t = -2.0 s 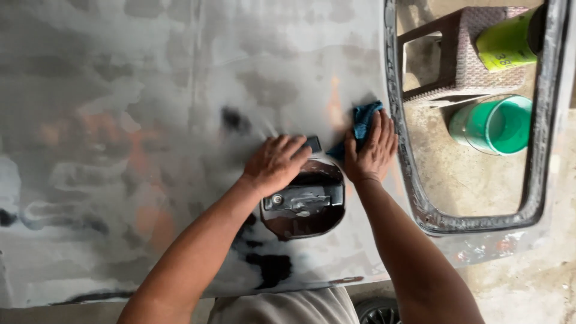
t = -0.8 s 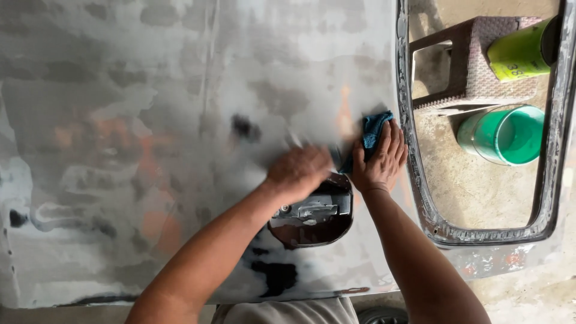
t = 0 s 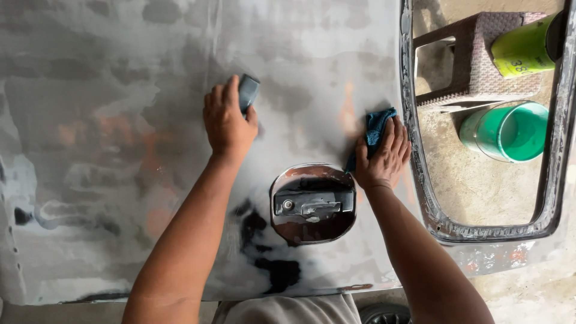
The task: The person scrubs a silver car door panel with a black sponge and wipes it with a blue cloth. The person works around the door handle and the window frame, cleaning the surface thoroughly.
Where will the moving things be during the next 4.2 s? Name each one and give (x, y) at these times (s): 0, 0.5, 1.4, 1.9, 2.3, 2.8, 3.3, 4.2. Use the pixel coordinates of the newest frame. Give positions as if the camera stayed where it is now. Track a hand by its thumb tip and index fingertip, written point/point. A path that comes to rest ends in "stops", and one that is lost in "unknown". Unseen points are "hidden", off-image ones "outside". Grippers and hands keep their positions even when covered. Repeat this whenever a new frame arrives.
black sanding sponge: (246, 94) (284, 122) (219, 62) (252, 63) (245, 60) (253, 61) (276, 67) (204, 166)
blue cloth: (377, 131) (378, 130) (378, 132) (380, 133) (380, 137) (380, 138) (380, 139) (253, 130)
left hand: (250, 108)/(236, 78) (285, 142)/(280, 121) (236, 84)/(233, 70) (257, 80)/(255, 73) (261, 81)/(256, 68) (259, 81)/(254, 69) (273, 88)/(272, 73) (210, 181)/(205, 171)
right hand: (362, 142)/(392, 118) (363, 142)/(392, 117) (364, 142)/(394, 117) (366, 143)/(396, 120) (366, 146)/(395, 123) (365, 147)/(396, 125) (365, 149)/(396, 126) (270, 143)/(257, 120)

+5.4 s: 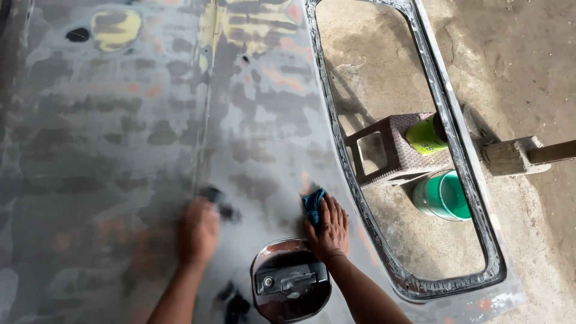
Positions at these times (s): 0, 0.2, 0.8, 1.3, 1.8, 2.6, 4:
black sanding sponge: (210, 198) (234, 212) (213, 194) (198, 185) (234, 189) (211, 175) (231, 223)
left hand: (213, 213)/(210, 206) (234, 227)/(233, 217) (217, 207)/(212, 197) (203, 196)/(199, 188) (233, 203)/(232, 195) (222, 189)/(219, 181) (229, 244)/(228, 229)

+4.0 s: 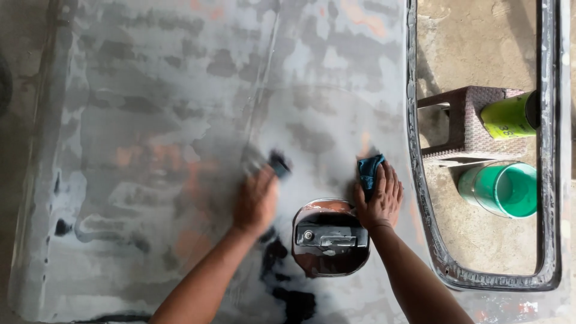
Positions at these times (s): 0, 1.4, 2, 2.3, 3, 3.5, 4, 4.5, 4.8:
black sanding sponge: (277, 169) (351, 148) (251, 98) (337, 210) (268, 123) (327, 145) (340, 177) (342, 185) (303, 123)
left hand: (273, 190)/(274, 175) (338, 158)/(349, 148) (256, 112)/(251, 102) (319, 206)/(328, 196) (273, 145)/(270, 129) (320, 156)/(320, 147) (322, 186)/(336, 173) (327, 196)/(341, 183) (300, 142)/(298, 126)

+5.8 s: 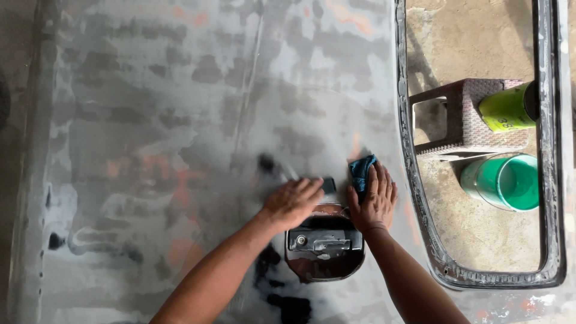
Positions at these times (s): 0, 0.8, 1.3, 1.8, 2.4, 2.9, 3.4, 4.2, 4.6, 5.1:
black sanding sponge: (324, 186) (336, 186) (270, 185) (225, 240) (215, 262) (187, 278) (191, 285) (140, 271) (129, 271) (141, 274)
blue cloth: (361, 174) (360, 175) (361, 175) (277, 148) (263, 231) (241, 288) (264, 213) (207, 282) (199, 241) (280, 285)
left hand: (303, 189)/(313, 175) (316, 190)/(325, 177) (265, 208)/(268, 196) (224, 259)/(220, 246) (217, 279)/(212, 267) (196, 286)/(187, 281) (196, 297)/(188, 289) (146, 280)/(138, 271) (136, 278)/(128, 271) (147, 283)/(139, 276)
right hand: (350, 188)/(373, 164) (350, 190)/(373, 166) (351, 190)/(373, 166) (269, 166)/(282, 133) (276, 251)/(268, 219) (252, 311)/(230, 291) (268, 229)/(266, 202) (218, 305)/(206, 281) (194, 265)/(197, 236) (286, 298)/(287, 272)

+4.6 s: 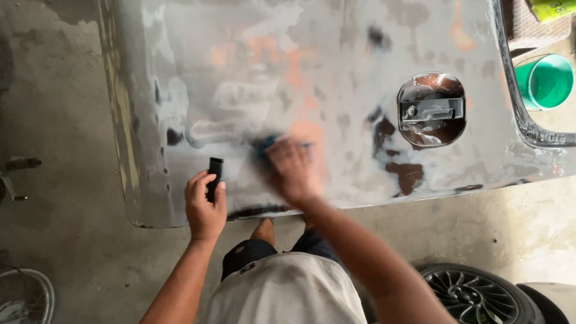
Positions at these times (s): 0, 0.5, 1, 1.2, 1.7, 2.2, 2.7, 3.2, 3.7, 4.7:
black sanding sponge: (214, 176) (225, 180) (225, 187) (207, 183) (271, 155) (243, 117) (267, 100) (317, 110) (325, 132) (269, 109)
blue cloth: (272, 151) (352, 187) (281, 77) (232, 170) (314, 47) (361, 75) (361, 74) (371, 66) (355, 21) (361, 62)
left hand: (222, 183)/(213, 177) (232, 188)/(223, 182) (233, 194)/(223, 187) (217, 189)/(206, 186) (277, 166)/(268, 155) (257, 130)/(250, 120) (270, 111)/(261, 104) (298, 116)/(297, 100) (318, 148)/(320, 134) (264, 122)/(261, 108)
right hand: (267, 176)/(270, 146) (359, 197)/(358, 173) (267, 100)/(273, 68) (237, 196)/(220, 179) (305, 67)/(312, 38) (350, 89)/(364, 61) (346, 91)/(360, 61) (357, 79)/(378, 55) (340, 35)/(360, 6) (363, 78)/(362, 58)

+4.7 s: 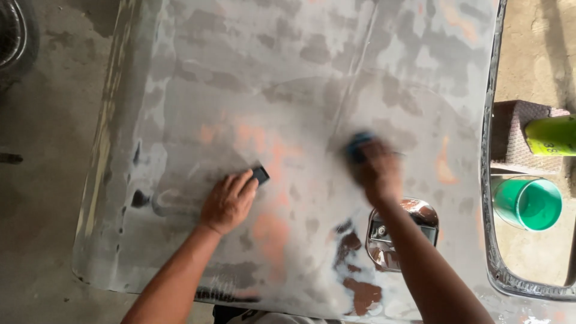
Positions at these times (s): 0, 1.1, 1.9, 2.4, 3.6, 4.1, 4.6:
black sanding sponge: (257, 177) (327, 172) (262, 127) (307, 180) (255, 158) (297, 196) (317, 240)
blue cloth: (362, 149) (388, 151) (392, 148) (390, 148) (368, 161) (337, 186) (338, 187)
left hand: (248, 188)/(249, 174) (316, 185)/(321, 175) (263, 144)/(258, 130) (299, 198)/(306, 186) (258, 171)/(253, 161) (289, 213)/(293, 201) (304, 233)/(304, 221)
right hand: (360, 166)/(363, 146) (367, 155)/(396, 138) (368, 155)/(398, 139) (369, 154)/(399, 138) (349, 175)/(374, 150) (324, 205)/(338, 176) (324, 207)/(338, 177)

